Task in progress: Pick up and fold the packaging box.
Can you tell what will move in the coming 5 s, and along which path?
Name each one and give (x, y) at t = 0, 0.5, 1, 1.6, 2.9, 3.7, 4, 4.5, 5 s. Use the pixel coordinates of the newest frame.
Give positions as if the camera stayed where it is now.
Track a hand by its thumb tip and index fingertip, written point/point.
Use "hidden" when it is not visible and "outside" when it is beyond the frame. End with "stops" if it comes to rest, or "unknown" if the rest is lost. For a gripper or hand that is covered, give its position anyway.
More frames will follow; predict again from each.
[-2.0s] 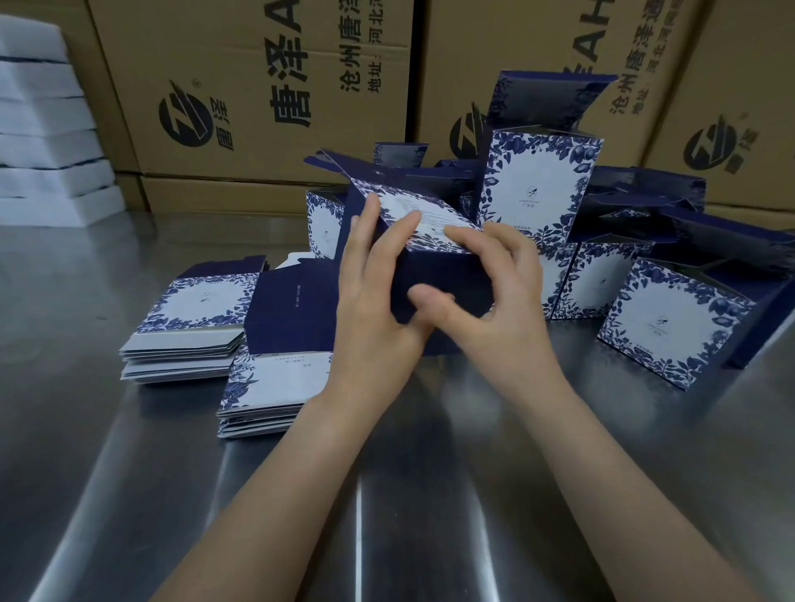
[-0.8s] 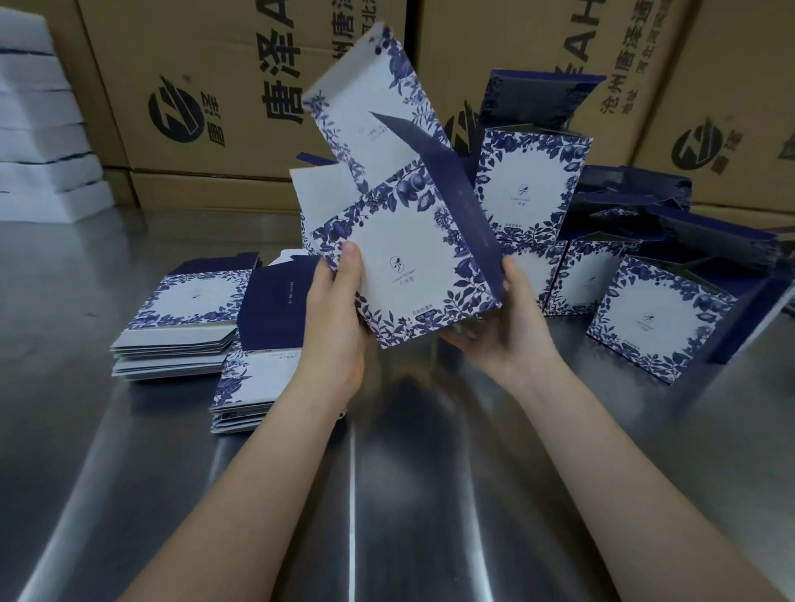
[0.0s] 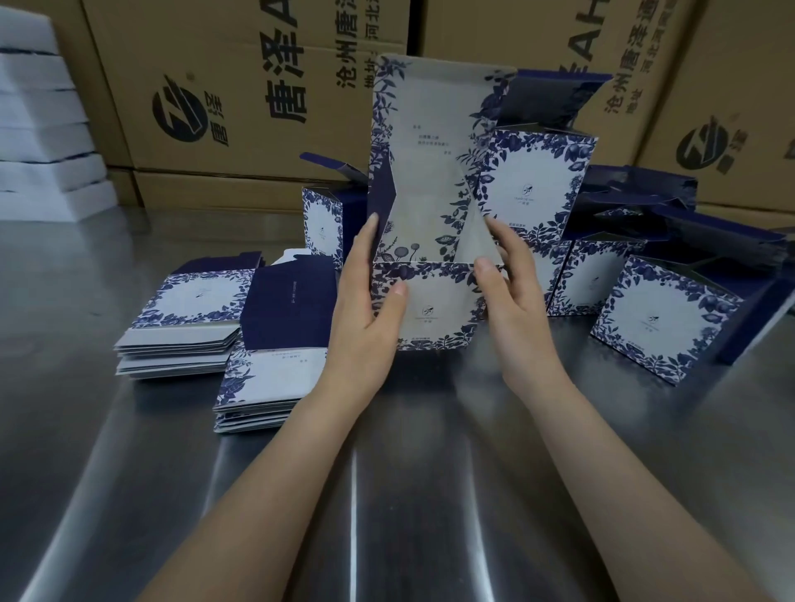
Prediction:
navy and white floral packaging box: (429, 276) (427, 281) (432, 289) (431, 291) (421, 315) stops
left hand: (401, 279)/(373, 213) (397, 287)/(392, 235) (386, 285)/(396, 273) (379, 254)/(367, 230) (369, 239)/(369, 238) (383, 265)/(361, 231) (383, 267)/(366, 234) (378, 263)/(352, 203) (376, 264)/(379, 239)
right hand: (478, 259)/(483, 217) (476, 262)/(466, 238) (476, 280)/(480, 254) (473, 262)/(456, 248) (483, 255)/(481, 298) (468, 272)/(462, 246) (462, 279)/(462, 244) (459, 281)/(487, 212) (493, 254)/(468, 232)

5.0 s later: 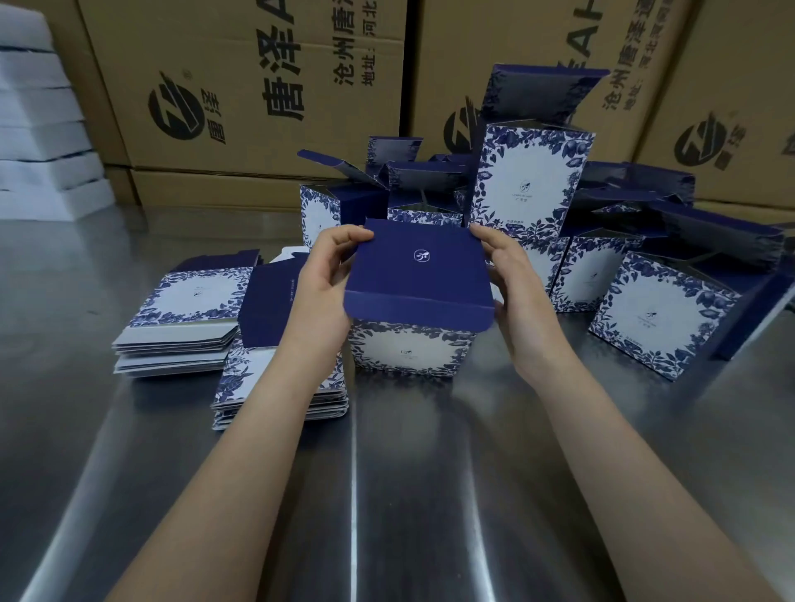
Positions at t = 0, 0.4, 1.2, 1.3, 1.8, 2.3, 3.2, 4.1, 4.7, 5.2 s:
left hand: (374, 261)/(376, 236) (380, 278)/(379, 235) (416, 299)/(408, 253) (416, 298)/(410, 255) (409, 289)/(409, 262) (407, 286)/(408, 260) (415, 284)/(421, 273) (395, 283)/(399, 270) (384, 286)/(391, 270) (377, 286)/(381, 273)
right hand: (490, 251)/(466, 228) (465, 261)/(458, 237) (448, 289)/(442, 267) (446, 291)/(441, 271) (438, 289)/(437, 269) (439, 287)/(438, 267) (426, 285)/(429, 273) (443, 285)/(443, 269) (458, 290)/(453, 275) (459, 289)/(459, 277)

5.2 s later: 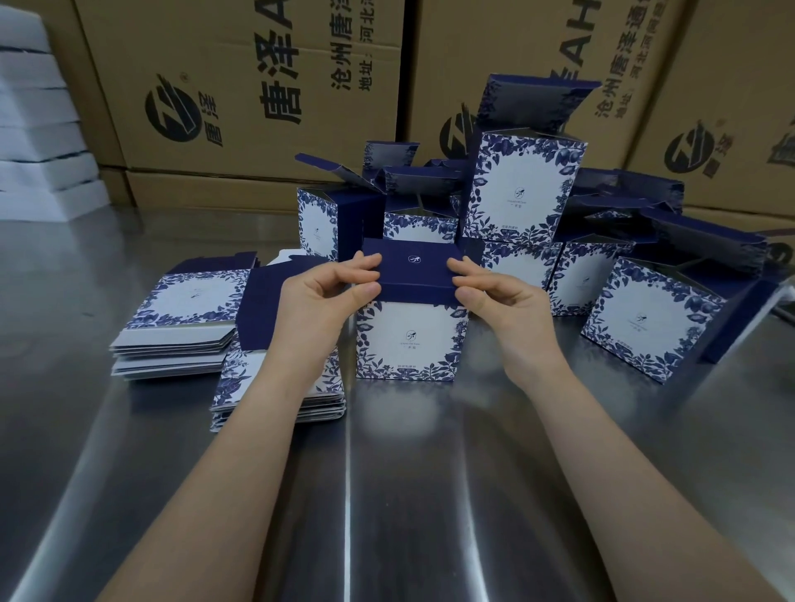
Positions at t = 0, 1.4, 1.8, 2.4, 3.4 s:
left hand: (375, 289)/(378, 277) (398, 288)/(397, 276) (404, 287)/(406, 275) (405, 280)/(408, 272) (376, 283)/(375, 263)
right hand: (455, 293)/(455, 281) (429, 291)/(433, 270) (424, 289)/(430, 272) (434, 284)/(434, 270) (461, 286)/(458, 272)

